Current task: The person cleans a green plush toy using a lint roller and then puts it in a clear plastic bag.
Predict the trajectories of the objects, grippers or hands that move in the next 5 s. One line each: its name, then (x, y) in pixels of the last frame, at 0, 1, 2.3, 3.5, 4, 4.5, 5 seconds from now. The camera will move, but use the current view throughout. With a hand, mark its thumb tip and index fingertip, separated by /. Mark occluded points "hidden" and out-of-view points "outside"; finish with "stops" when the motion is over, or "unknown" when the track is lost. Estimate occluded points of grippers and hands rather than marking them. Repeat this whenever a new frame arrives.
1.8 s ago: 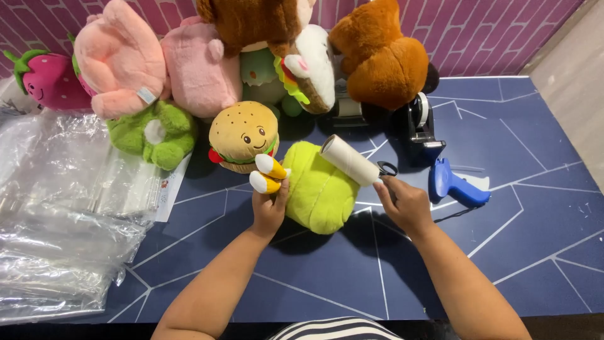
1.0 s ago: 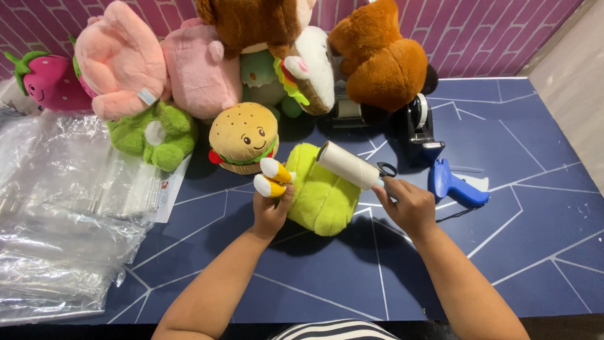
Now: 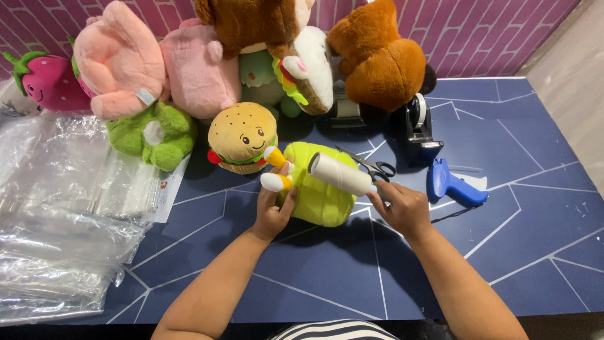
left hand: (297, 187)/(289, 163) (300, 193)/(294, 168) (294, 186)/(286, 186) (291, 188)/(292, 185) stops

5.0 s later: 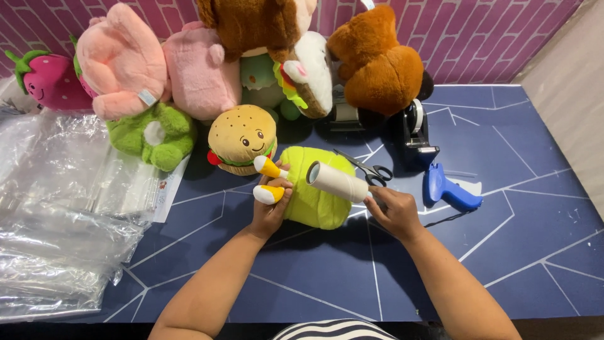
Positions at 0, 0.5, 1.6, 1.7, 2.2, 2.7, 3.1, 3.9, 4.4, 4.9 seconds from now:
white lint roller: (341, 182) (340, 183) (343, 177) (349, 170) (342, 189) (352, 171) (350, 171) (351, 172) (338, 207) (349, 176)
right hand: (362, 196)/(365, 189) (360, 196)/(363, 189) (365, 192)/(371, 187) (369, 187)/(375, 184) (364, 196)/(369, 190) (371, 186)/(376, 180) (370, 185)/(374, 181) (371, 187)/(374, 182) (361, 208)/(365, 198) (369, 191)/(375, 186)

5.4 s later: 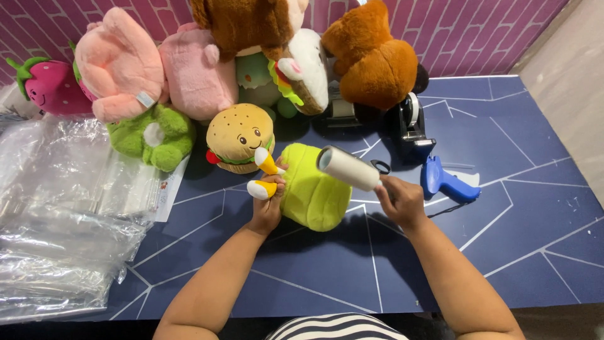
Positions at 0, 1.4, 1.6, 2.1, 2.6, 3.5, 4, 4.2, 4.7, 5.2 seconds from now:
white lint roller: (352, 170) (332, 203) (335, 201) (359, 152) (338, 199) (352, 160) (338, 202) (336, 216) (356, 160) (332, 216)
right hand: (372, 186)/(372, 180) (358, 203)/(362, 196) (361, 202)/(363, 194) (380, 171)/(382, 171) (362, 199)/(368, 192) (374, 176)/(378, 175) (361, 200)/(366, 194) (359, 210)/(366, 202) (378, 177)/(380, 174) (357, 211)/(360, 202)

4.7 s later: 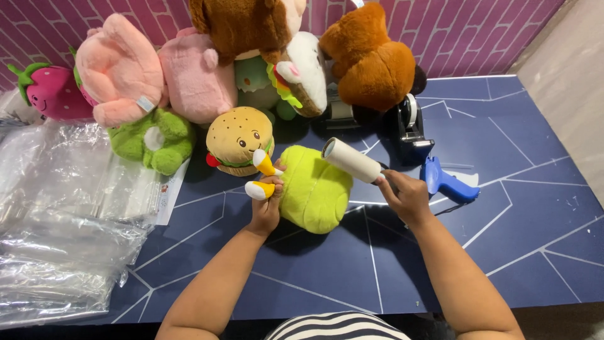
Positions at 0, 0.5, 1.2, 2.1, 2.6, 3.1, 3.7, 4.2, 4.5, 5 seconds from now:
white lint roller: (355, 161) (332, 218) (340, 161) (339, 165) (334, 193) (345, 174) (323, 232) (349, 164) (330, 207) (348, 176)
left hand: (281, 184)/(284, 182) (279, 180)/(280, 179) (270, 174)/(274, 174) (269, 173)/(273, 173) (272, 176)/(275, 176) (280, 180)/(282, 179) (276, 179)/(280, 179) (284, 183)/(286, 182) (278, 180)/(281, 179) (284, 183)/(285, 181)
right hand: (377, 178)/(379, 176) (357, 212)/(359, 203) (362, 184)/(361, 190) (357, 190)/(355, 203) (355, 204)/(358, 197) (367, 189)/(371, 189) (349, 225)/(355, 216) (371, 184)/(374, 184) (355, 207)/(361, 202) (369, 193)/(371, 191)

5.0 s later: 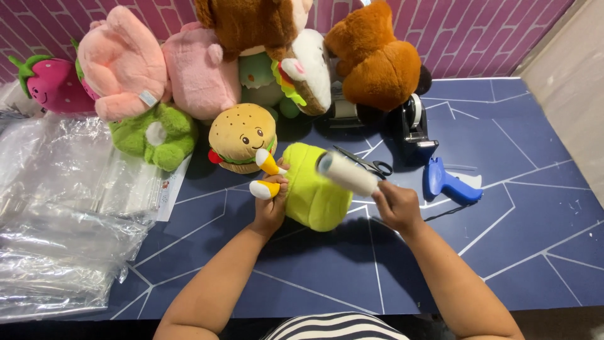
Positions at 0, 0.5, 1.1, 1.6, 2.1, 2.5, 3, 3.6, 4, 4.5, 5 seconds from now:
white lint roller: (350, 175) (346, 173) (358, 159) (327, 211) (356, 165) (333, 201) (336, 209) (349, 166) (322, 225) (358, 157) (339, 197)
left hand: (287, 181)/(288, 179) (285, 181)/(287, 180) (289, 186)/(291, 184) (286, 183)/(287, 176) (297, 195)/(299, 177) (291, 196)/(295, 171) (289, 198)/(297, 175) (291, 205)/(301, 181) (284, 193)/(291, 169) (286, 191)/(291, 169) (282, 185)/(286, 166)
right hand: (372, 193)/(374, 191) (370, 190)/(374, 189) (378, 182)/(379, 183) (355, 211)/(367, 206) (378, 186)/(382, 182) (360, 205)/(372, 199) (361, 211)/(363, 203) (373, 185)/(382, 183) (352, 221)/(363, 213) (379, 181)/(384, 177) (364, 200)/(373, 194)

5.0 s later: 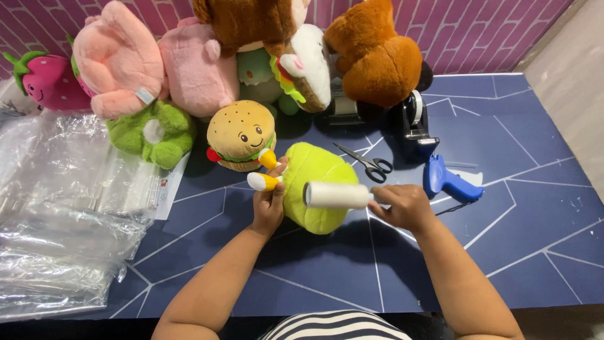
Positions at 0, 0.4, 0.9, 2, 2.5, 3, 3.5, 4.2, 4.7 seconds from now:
lime green plush toy with yellow feet: (318, 185) (316, 185) (313, 187) (316, 183) (316, 185) (314, 178) (315, 196) (309, 202) (321, 230)
white lint roller: (340, 195) (324, 243) (349, 172) (338, 193) (353, 166) (330, 221) (354, 160) (361, 166) (353, 148)
left hand: (282, 183)/(286, 164) (279, 181)/(283, 162) (278, 178)/(282, 160) (280, 179)/(282, 159) (283, 178)/(286, 161) (275, 177)/(281, 162) (266, 168)/(280, 164) (296, 162)/(307, 167) (298, 183)/(296, 179)
right hand: (364, 199)/(374, 193) (350, 231)/(363, 218) (371, 187)/(375, 188) (362, 199)/(370, 197) (376, 188)/(378, 183) (358, 218)/(367, 209) (377, 183)/(379, 178) (363, 201)/(370, 196) (359, 187)/(354, 188)

